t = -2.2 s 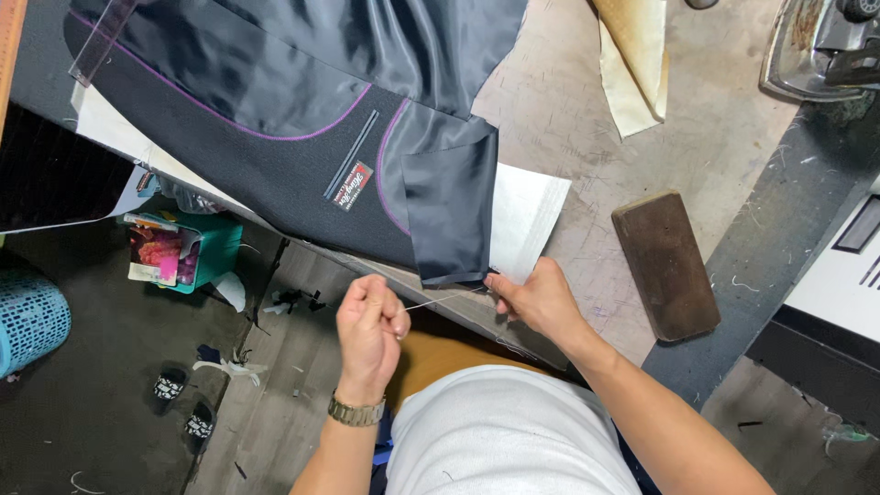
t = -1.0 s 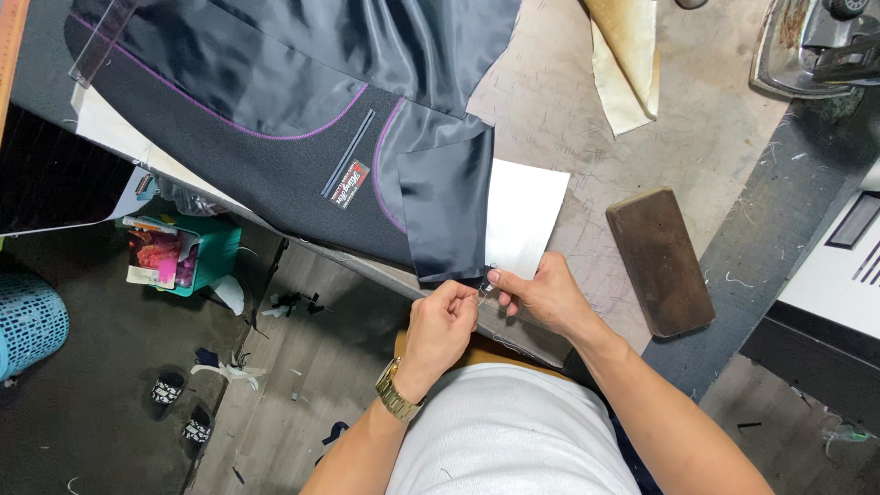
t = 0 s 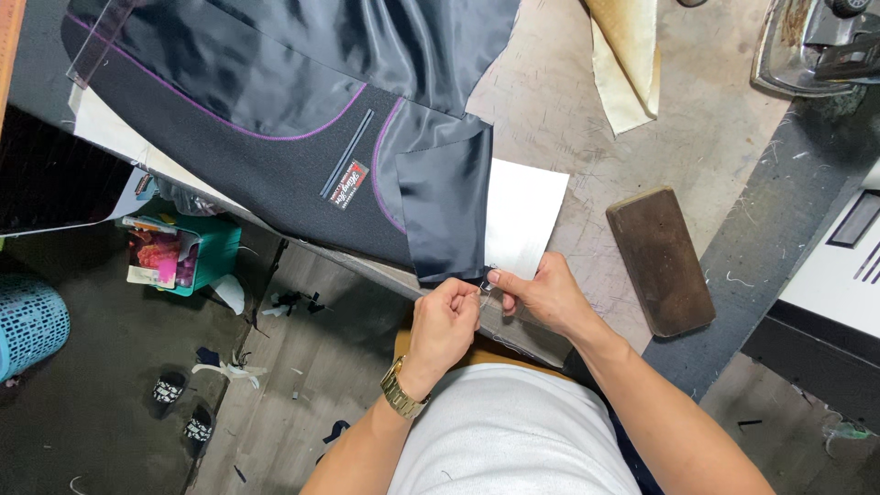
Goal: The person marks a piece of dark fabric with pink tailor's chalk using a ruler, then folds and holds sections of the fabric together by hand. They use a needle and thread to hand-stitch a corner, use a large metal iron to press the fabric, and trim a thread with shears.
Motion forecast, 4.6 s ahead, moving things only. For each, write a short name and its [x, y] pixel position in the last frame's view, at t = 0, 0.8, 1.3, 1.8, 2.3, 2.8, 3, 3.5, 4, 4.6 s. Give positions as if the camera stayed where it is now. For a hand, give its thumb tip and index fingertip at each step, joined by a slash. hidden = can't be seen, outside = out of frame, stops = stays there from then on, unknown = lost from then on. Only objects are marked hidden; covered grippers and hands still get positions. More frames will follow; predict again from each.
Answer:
sewing needle: [480, 289] [480, 288] [482, 282] [482, 274] [407, 264] [462, 269] [484, 271] [479, 281] stops
left hand: [471, 297]/[480, 297] [469, 294]/[477, 291] [473, 286]/[478, 288] [482, 282]/[484, 273] [390, 238]/[391, 239] [429, 257]/[431, 260] [481, 273]/[477, 276] [471, 287]/[475, 287] stops
right hand: [485, 277]/[497, 289] [489, 275]/[499, 283] [486, 276]/[498, 281] [486, 275]/[497, 275] [485, 277]/[491, 274] [484, 275]/[491, 271] [481, 275]/[488, 270] [493, 272]/[499, 267] stops

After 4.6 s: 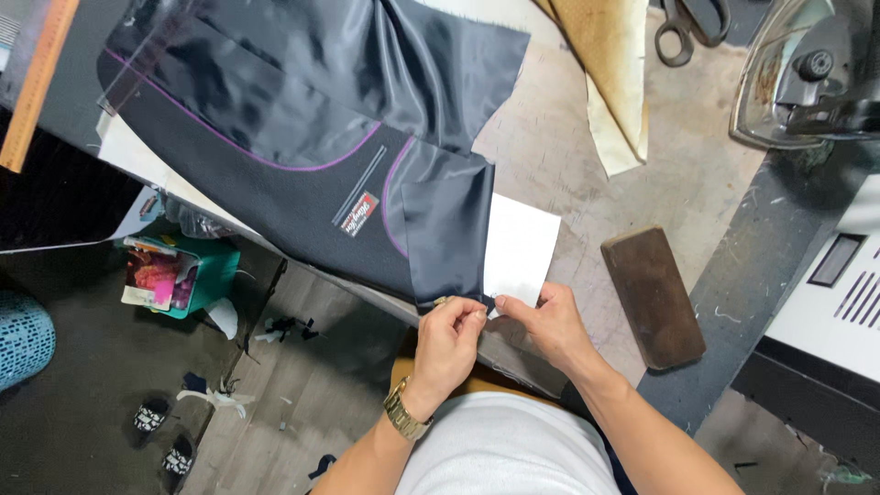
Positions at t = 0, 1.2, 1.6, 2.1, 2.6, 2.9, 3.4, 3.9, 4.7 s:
sewing needle: [487, 308] [484, 313] [481, 311] [482, 310] [484, 310] [482, 311] [480, 312] [479, 309] [479, 281]
left hand: [478, 313]/[484, 314] [475, 315]/[480, 316] [473, 308]/[478, 314] [475, 308]/[477, 314] [474, 310]/[480, 313] [473, 312]/[480, 314] [471, 310]/[477, 315] [472, 315]/[472, 322] [475, 253]/[475, 264]
right hand: [494, 301]/[499, 300] [488, 305]/[493, 284] [489, 307]/[489, 282] [485, 305]/[489, 281] [488, 305]/[492, 280] [489, 304]/[492, 279] [488, 308]/[491, 285] [486, 303]/[494, 277] [475, 305]/[490, 283]

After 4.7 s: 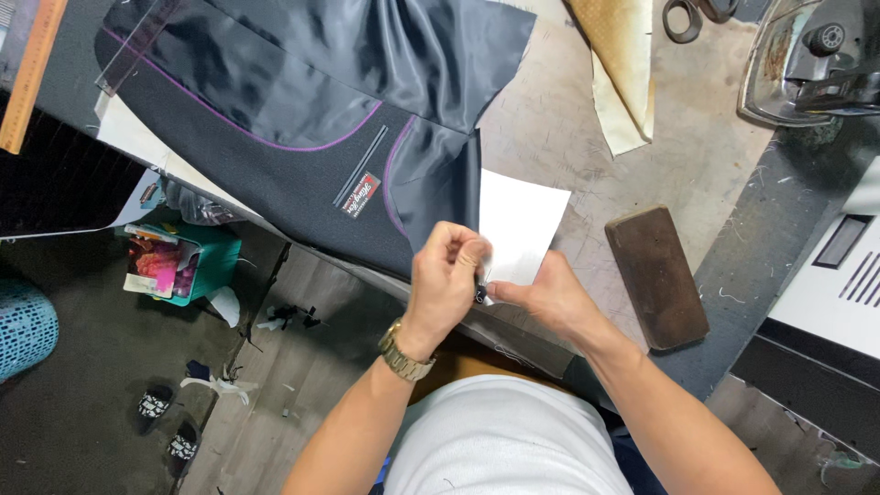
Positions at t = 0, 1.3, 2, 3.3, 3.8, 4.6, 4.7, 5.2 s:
sewing needle: [483, 264] [451, 252] [486, 295] [486, 270] [419, 291] [446, 319] [429, 320] [484, 300]
left hand: [478, 236]/[478, 248] [437, 252]/[445, 246] [478, 301]/[484, 302] [475, 259]/[479, 268] [431, 278]/[438, 279] [448, 319]/[453, 319] [436, 317]/[441, 317] [475, 307]/[481, 307]
right hand: [478, 290]/[493, 267] [486, 288]/[501, 266] [497, 281]/[506, 268] [486, 279]/[495, 265] [491, 272]/[504, 258] stops

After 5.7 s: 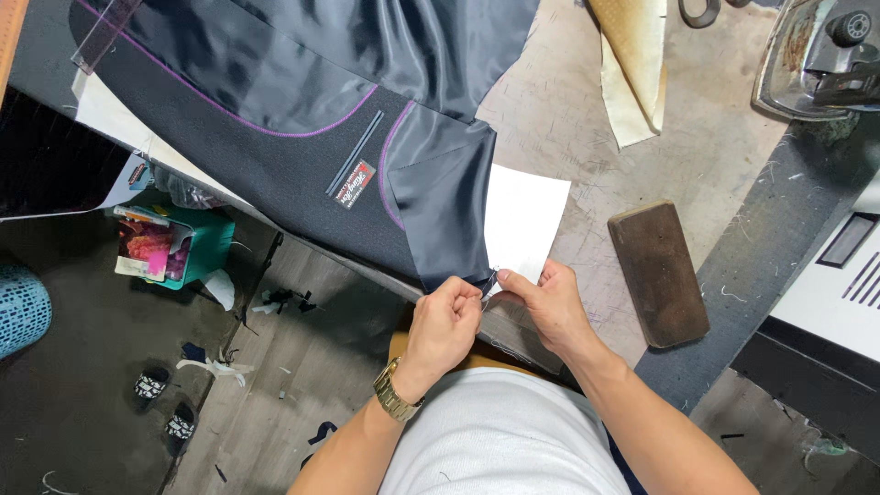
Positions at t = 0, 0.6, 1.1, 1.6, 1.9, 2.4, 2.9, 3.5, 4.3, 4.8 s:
sewing needle: [481, 293] [484, 287] [489, 276] [419, 274] [471, 295] [477, 297] [481, 291] [484, 285] [486, 271] [413, 250]
left hand: [472, 300]/[480, 300] [472, 292]/[475, 299] [486, 269]/[485, 277] [430, 264]/[439, 264] [466, 297]/[472, 297] [469, 303]/[476, 301] [472, 293]/[479, 294] [475, 287]/[481, 294] [475, 250]/[481, 267] [423, 238]/[431, 243]
right hand: [496, 272]/[506, 268] [491, 276]/[502, 268] [485, 279]/[494, 266] [487, 276]/[504, 264] [491, 275]/[507, 262] [498, 269]/[511, 260] [493, 272]/[505, 263] [488, 272]/[500, 263] [485, 280]/[498, 270] [477, 279]/[500, 269]

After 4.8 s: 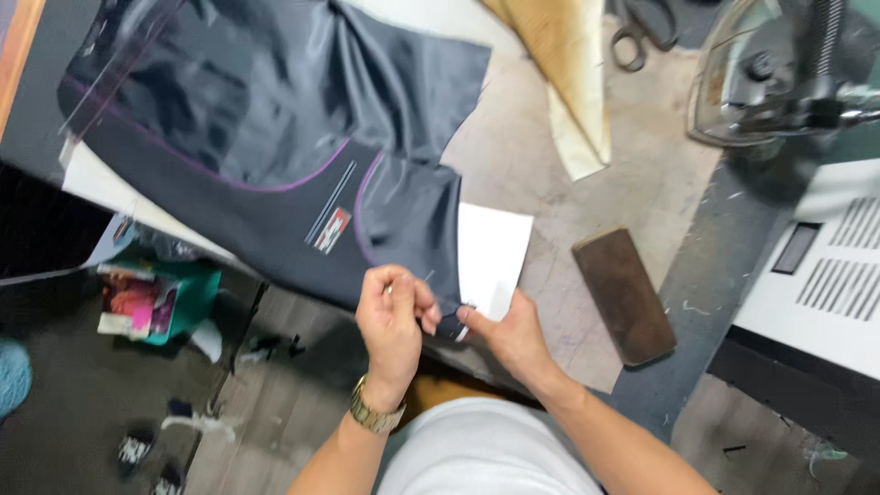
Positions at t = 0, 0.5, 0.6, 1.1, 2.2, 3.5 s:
sewing needle: [392, 287] [416, 325] [419, 329] [412, 307] [440, 306] [427, 305]
large tailor's shears: [633, 21] outside outside [726, 84] [545, 402] [603, 290]
left hand: [401, 275]/[409, 279] [433, 313]/[437, 324] [435, 317]/[440, 327] [431, 298]/[431, 310] [454, 304]/[455, 310] [438, 302]/[439, 306]
right hand: [457, 309]/[478, 298] [607, 7]/outside outside [696, 114]/[734, 75] [497, 359]/[502, 391] [557, 249]/[572, 267]

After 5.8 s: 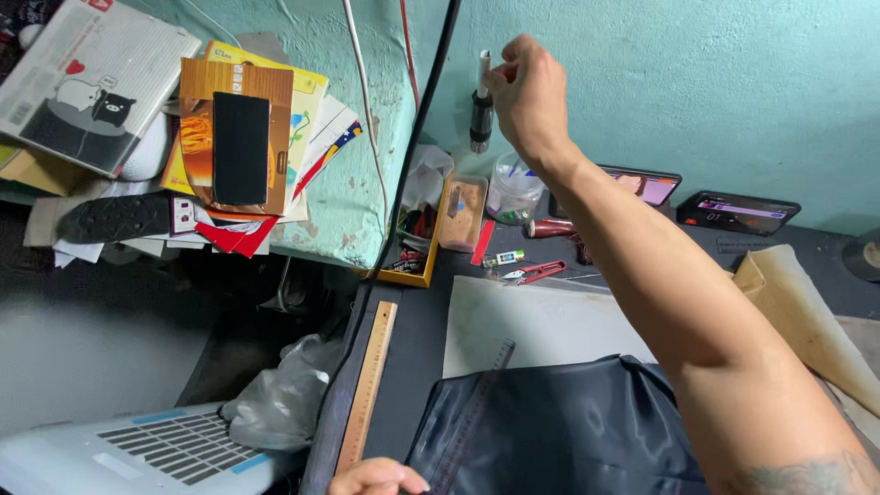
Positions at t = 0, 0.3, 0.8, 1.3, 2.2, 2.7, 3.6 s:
sewing needle: hidden [459, 391] [484, 240] [480, 404] outside outside outside
length of white thread: [490, 66] [501, 85] [492, 164] [516, 274] [544, 347] [565, 395] [576, 404]
left hand: [393, 477]/[418, 483] [452, 386]/[457, 377] [482, 240]/[481, 240] [478, 413]/[481, 408] outside outside outside
right hand: [491, 73]/[501, 65] [506, 100]/[517, 95] [495, 231]/[514, 210] [497, 447]/[461, 388] outside/[543, 444] outside outside

